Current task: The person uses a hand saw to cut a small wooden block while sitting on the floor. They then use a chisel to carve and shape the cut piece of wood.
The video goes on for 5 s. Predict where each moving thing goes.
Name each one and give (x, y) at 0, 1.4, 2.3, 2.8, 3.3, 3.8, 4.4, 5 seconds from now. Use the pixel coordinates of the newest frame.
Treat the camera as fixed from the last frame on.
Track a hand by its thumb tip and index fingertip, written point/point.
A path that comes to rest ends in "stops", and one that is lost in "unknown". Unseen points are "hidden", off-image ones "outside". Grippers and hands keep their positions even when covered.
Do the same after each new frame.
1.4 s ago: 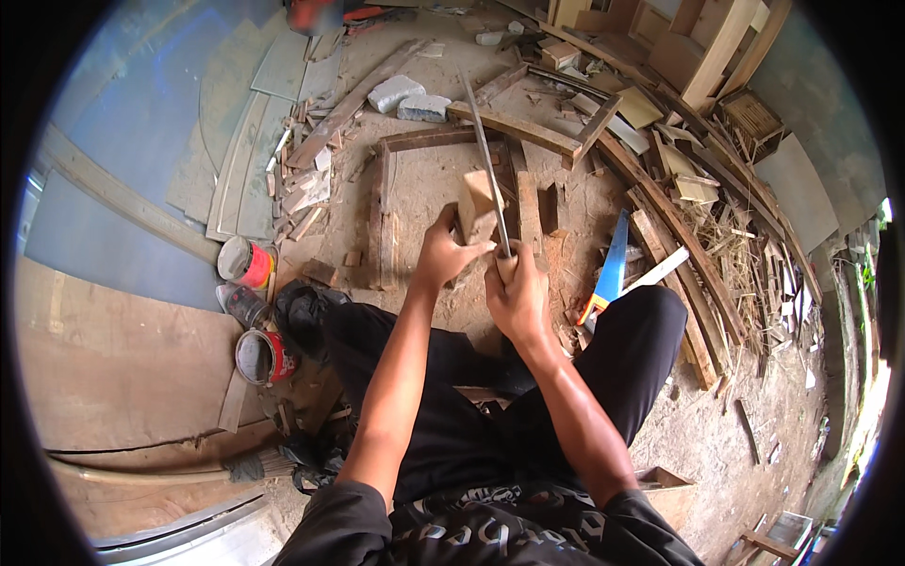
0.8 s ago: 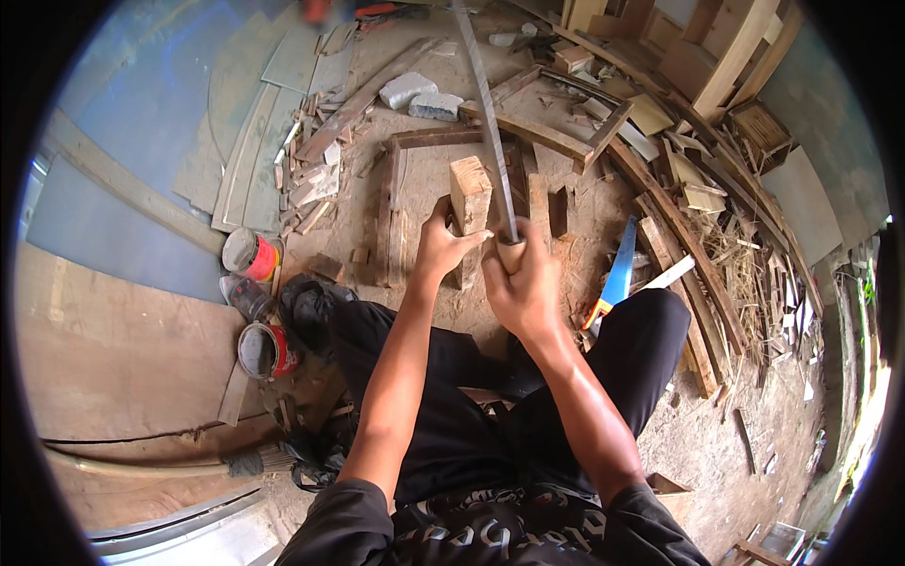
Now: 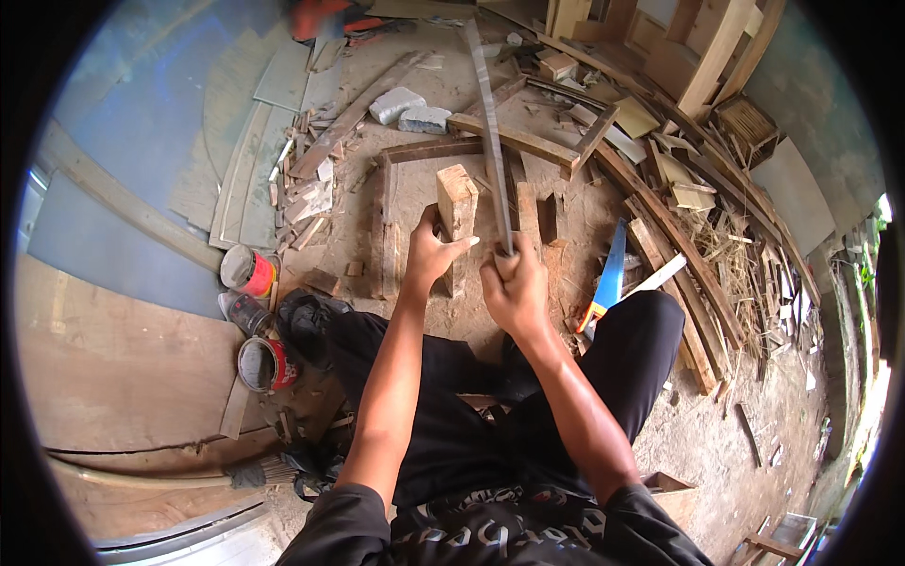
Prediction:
machete with wooden handle: (498, 177) (476, 206) (456, 193) (458, 190) (458, 200) (469, 208) (502, 154) (468, 213)
right hand: (488, 262)/(499, 242) (469, 267)/(474, 256) (460, 271)/(470, 257) (460, 270)/(472, 256) (466, 267)/(475, 253) (466, 278)/(465, 268) (475, 259)/(487, 231) (477, 281)/(482, 282)

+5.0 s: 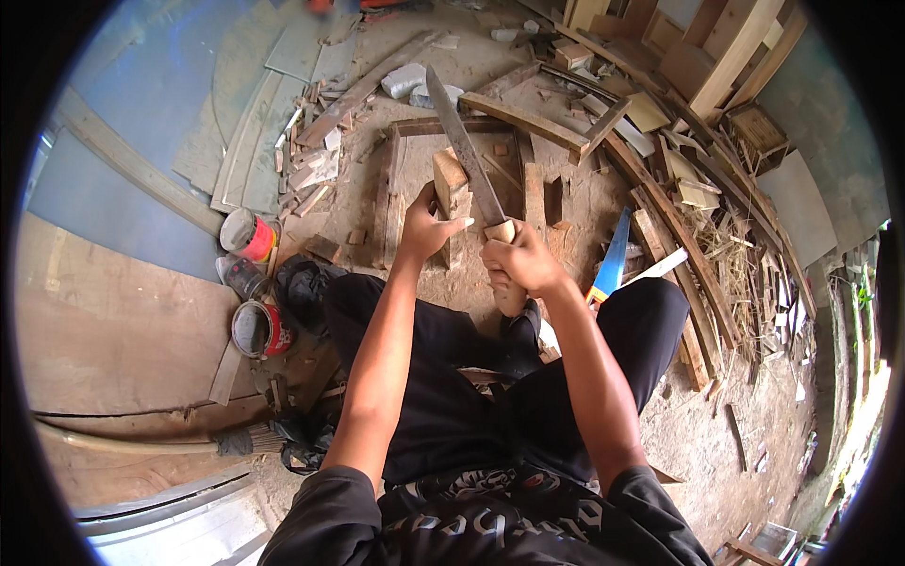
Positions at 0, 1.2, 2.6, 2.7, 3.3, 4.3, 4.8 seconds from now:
machete with wooden handle: (478, 181) (476, 184) (485, 181) (485, 181) (551, 153) (467, 201) (538, 138)
light wooden beam piece: (451, 192) (452, 199) (460, 201) (461, 201) (448, 196) (448, 211) (453, 207)
left hand: (469, 219)/(453, 186) (468, 223)/(453, 188) (474, 225)/(455, 188) (475, 224)/(455, 186) (469, 225)/(450, 197) (466, 236)/(448, 208) (467, 235)/(451, 206)
right hand: (482, 249)/(488, 250) (487, 252)/(497, 255) (512, 253)/(523, 255) (513, 251)/(522, 253) (488, 259)/(499, 245) (479, 273)/(486, 279) (487, 254)/(491, 247)

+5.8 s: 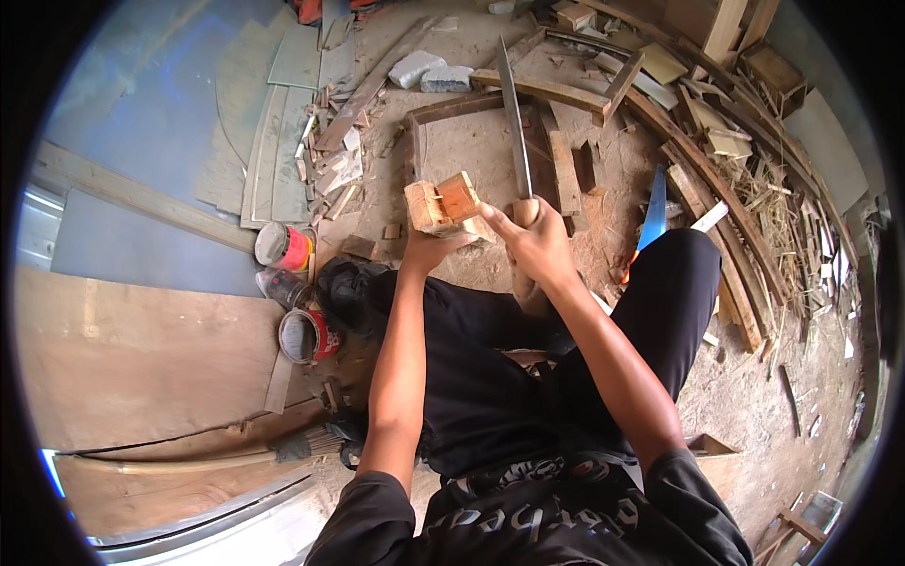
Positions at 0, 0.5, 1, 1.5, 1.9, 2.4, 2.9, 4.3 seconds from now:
machete with wooden handle: (519, 158) (505, 153) (539, 173) (434, 200) (445, 187) (471, 172) (461, 186) (455, 189)
light wooden beam piece: (436, 212) (435, 232) (421, 238) (426, 208) (442, 196) (435, 216) (423, 226) (439, 202)
left hand: (471, 237)/(460, 207) (471, 253)/(456, 218) (440, 254)/(416, 214) (447, 212)/(442, 202) (466, 208)/(457, 198) (449, 222)/(422, 187) (414, 244)/(410, 201) (384, 186)/(424, 176)
right hand: (488, 217)/(509, 221) (481, 206)/(485, 212) (531, 208)/(544, 219) (459, 261)/(468, 244) (466, 250)/(474, 230) (484, 246)/(491, 224) (476, 251)/(485, 230) (483, 262)/(491, 217)

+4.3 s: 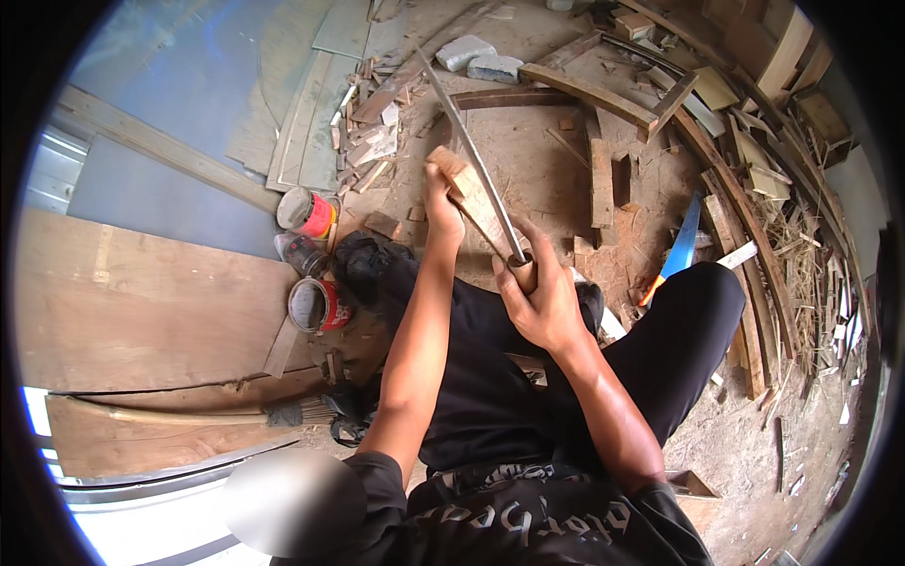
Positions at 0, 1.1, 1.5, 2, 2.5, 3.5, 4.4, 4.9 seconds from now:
machete with wooden handle: (489, 187) (496, 174) (491, 173) (495, 177) (488, 175) (541, 151) (519, 171) (533, 176)
light wooden beam piece: (471, 194) (497, 191) (495, 190) (497, 190) (493, 194) (533, 188) (523, 195) (533, 198)
left hand: (417, 170)/(460, 165) (453, 152)/(497, 170) (454, 154)/(498, 174) (455, 154)/(501, 174) (446, 166)/(500, 172) (518, 161)/(519, 157) (505, 177)/(519, 177) (496, 184)/(525, 193)
right hand: (505, 266)/(521, 221) (501, 244)/(511, 227) (498, 246)/(510, 227) (501, 246)/(509, 229) (504, 251)/(508, 237) (536, 249)/(546, 244) (527, 252)/(538, 244) (536, 260)/(548, 250)

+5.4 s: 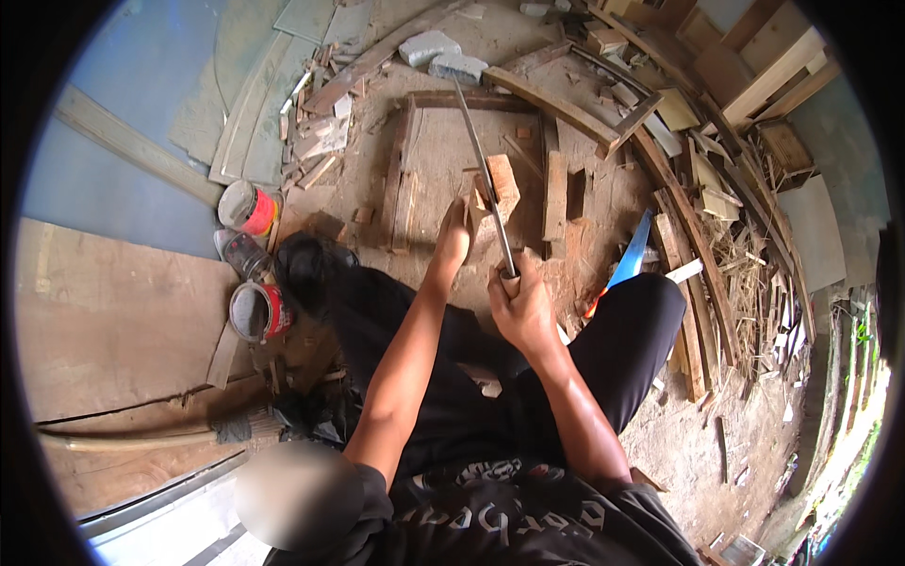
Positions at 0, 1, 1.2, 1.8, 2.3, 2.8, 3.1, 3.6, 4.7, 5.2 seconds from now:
machete with wooden handle: (492, 201) (542, 143) (556, 148) (535, 157) (552, 210) (514, 205) (518, 193) (500, 188) (490, 199) (493, 212)
light wooden beam piece: (489, 202) (491, 200) (489, 209) (469, 232) (415, 226) (406, 219) (425, 197) (461, 178) (469, 192) (468, 202)
left hand: (455, 194)/(485, 202) (493, 217)/(479, 202) (500, 239)/(474, 210) (487, 250)/(473, 229) (433, 254)/(431, 220) (397, 233)/(406, 200) (442, 207)/(425, 185) (485, 199)/(454, 162) (496, 218)/(467, 191) (495, 223)/(467, 199)
right hand: (492, 285)/(503, 275) (504, 208)/(527, 199) (505, 220)/(534, 210) (505, 232)/(515, 226) (521, 216)/(521, 228) (483, 238)/(497, 226) (485, 243)/(500, 230) (486, 265)/(511, 212) (485, 277)/(506, 218) (492, 298)/(506, 238)

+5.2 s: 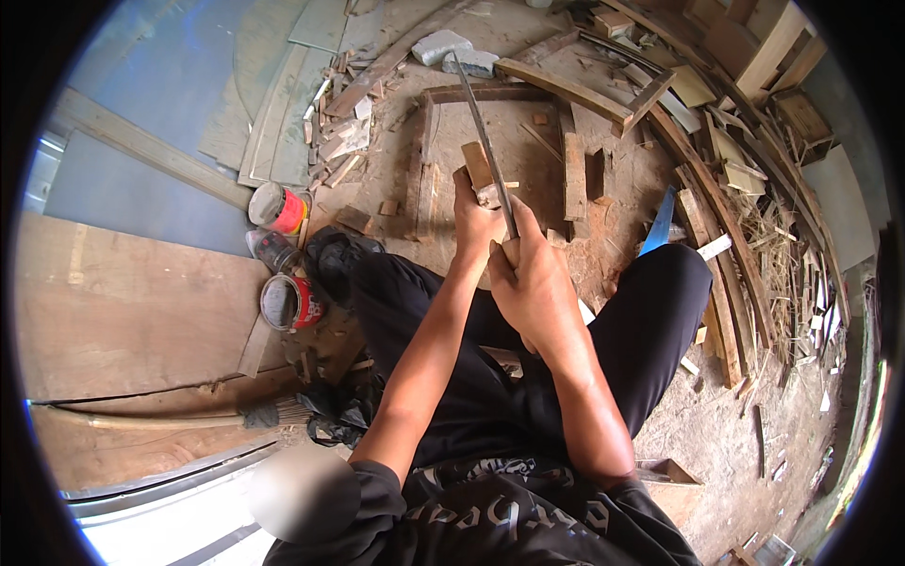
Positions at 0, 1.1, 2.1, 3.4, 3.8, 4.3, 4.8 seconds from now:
machete with wooden handle: (496, 175) (523, 173) (530, 178) (522, 183) (515, 190) (515, 189) (531, 159)
light wooden beam piece: (482, 178) (504, 179) (515, 191) (505, 212) (496, 202) (502, 209) (502, 210)
left hand: (511, 197)/(481, 176) (516, 197)/(494, 170) (542, 211)/(506, 179) (486, 178)/(484, 177) (481, 172)/(479, 169) (486, 171)/(482, 170) (479, 178)/(476, 178)
right hand: (501, 260)/(513, 201) (527, 251)/(537, 223) (542, 265)/(549, 259) (519, 271)/(530, 257) (511, 267)/(504, 254) (524, 261)/(524, 245) (527, 266)/(529, 245)

